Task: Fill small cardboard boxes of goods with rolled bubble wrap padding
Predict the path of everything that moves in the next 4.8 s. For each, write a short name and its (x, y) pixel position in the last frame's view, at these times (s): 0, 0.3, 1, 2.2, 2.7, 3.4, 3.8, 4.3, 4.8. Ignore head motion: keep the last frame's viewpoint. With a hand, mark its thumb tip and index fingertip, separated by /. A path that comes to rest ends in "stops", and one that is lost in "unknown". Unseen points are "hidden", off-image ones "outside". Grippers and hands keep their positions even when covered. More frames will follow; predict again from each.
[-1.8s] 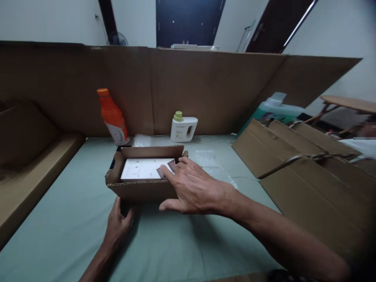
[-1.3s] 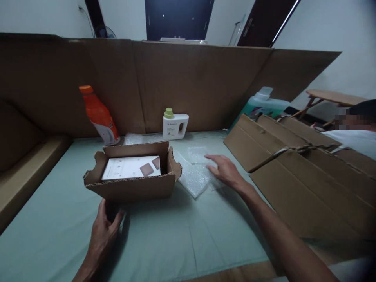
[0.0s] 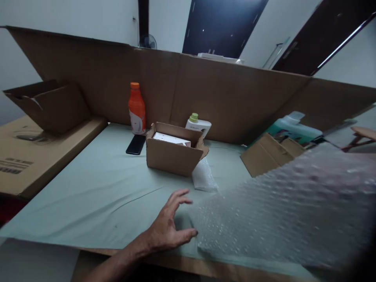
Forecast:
long bubble wrap strip: hidden (215, 186) (162, 217) (158, 228) (156, 228) (163, 206) (165, 196) (167, 189) (166, 200)
folded bubble wrap piece: (204, 176) (204, 176) (204, 176) (150, 261) (147, 270) hidden hidden hidden hidden
left hand: (195, 228)/(194, 203) (188, 231)/(188, 232) (157, 225)/(155, 208) (141, 269)/(142, 232) (136, 252)/(142, 239) (148, 239)/(160, 231) (159, 200)/(161, 191) (151, 211)/(144, 195) (157, 211)/(147, 195)

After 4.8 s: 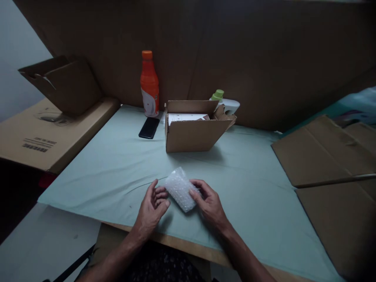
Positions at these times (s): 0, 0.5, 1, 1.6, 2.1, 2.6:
long bubble wrap strip: (182, 190) (186, 218) (207, 178) (218, 112) (215, 116) hidden
left hand: (171, 200)/(161, 181) (180, 229)/(184, 215) (184, 187)/(185, 163) (181, 127)/(182, 129) (183, 125)/(184, 130) (174, 133)/(173, 112)
right hand: (188, 190)/(186, 184) (193, 233)/(185, 198) (217, 179)/(217, 173) (222, 116)/(225, 112) (217, 123)/(218, 121) (243, 108)/(243, 112)

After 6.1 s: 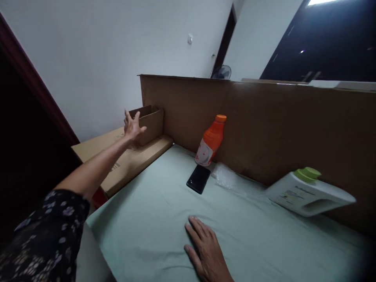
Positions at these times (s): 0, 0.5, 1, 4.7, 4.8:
small cardboard box with red and white pouch inside: (147, 125) (160, 162) (190, 248) (265, 233) (266, 223)
right hand: (187, 244)/(182, 224) (187, 246)/(184, 228) outside/(224, 248) (323, 261)/(278, 236) (330, 258)/(287, 237)

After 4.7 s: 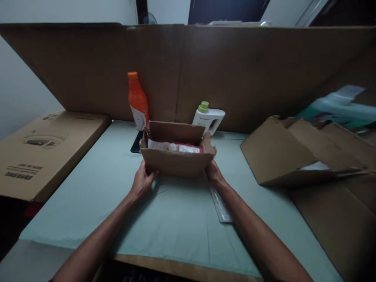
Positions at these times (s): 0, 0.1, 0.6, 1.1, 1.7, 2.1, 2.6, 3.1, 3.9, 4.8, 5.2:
small cardboard box with red and white pouch inside: (177, 152) (178, 146) stops
long bubble wrap strip: (222, 205) (222, 205) (212, 221) (164, 226) (173, 218) (161, 209) (180, 208) (174, 208) (177, 207) (183, 234) (172, 247)
left hand: (158, 171)/(154, 160) (158, 165)/(152, 151) (170, 224)/(167, 203) (155, 213)/(159, 201) (153, 212)/(152, 191) (139, 207)/(134, 188) (130, 206)/(131, 186) (158, 205)/(166, 192) (155, 173)/(149, 153) (136, 195)/(140, 193) (150, 218)/(170, 205)
right hand: (204, 150)/(192, 151) (208, 147)/(196, 149) (210, 207)/(212, 189) (169, 246)/(169, 220) (194, 212)/(193, 210) (185, 230)/(188, 210) (226, 215)/(228, 219) (188, 205)/(183, 194) (201, 172)/(205, 160) (210, 248)/(207, 224) outside

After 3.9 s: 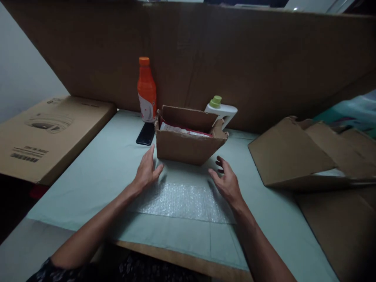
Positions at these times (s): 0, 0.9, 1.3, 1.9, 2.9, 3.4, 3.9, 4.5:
long bubble wrap strip: (182, 201) (188, 228) (176, 239) (178, 204) (174, 209) (175, 198) (176, 228) (245, 117)
left hand: (162, 166)/(156, 145) (142, 186)/(146, 185) (155, 209)/(176, 199) (168, 218)/(167, 193) (163, 232)/(170, 215) (158, 215)/(151, 194) (172, 225)/(166, 197) (168, 143)/(176, 143)
right hand: (209, 169)/(213, 158) (214, 243)/(211, 220) outside/(187, 276) (194, 253)/(189, 237) (182, 232)/(176, 222) (178, 209)/(175, 199) (178, 228)/(177, 218) (244, 122)/(246, 114)

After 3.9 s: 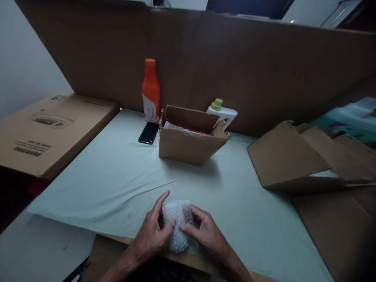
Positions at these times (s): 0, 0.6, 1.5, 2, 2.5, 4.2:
small cardboard box with red and white pouch inside: (190, 137) (192, 136) (192, 137) (185, 186) (165, 179) (285, 228)
long bubble wrap strip: (177, 223) (246, 117) (201, 170) (182, 192) (165, 188) hidden
left hand: (173, 221)/(168, 193) (171, 140)/(179, 141) (165, 148)/(156, 129) (152, 204)/(142, 181) (138, 197)/(128, 176) (196, 219)/(194, 193)
right hand: (179, 223)/(179, 214) (246, 122)/(247, 114) (218, 151)/(221, 143) (210, 221)/(210, 202) (186, 213)/(197, 181) (290, 260)/(299, 260)

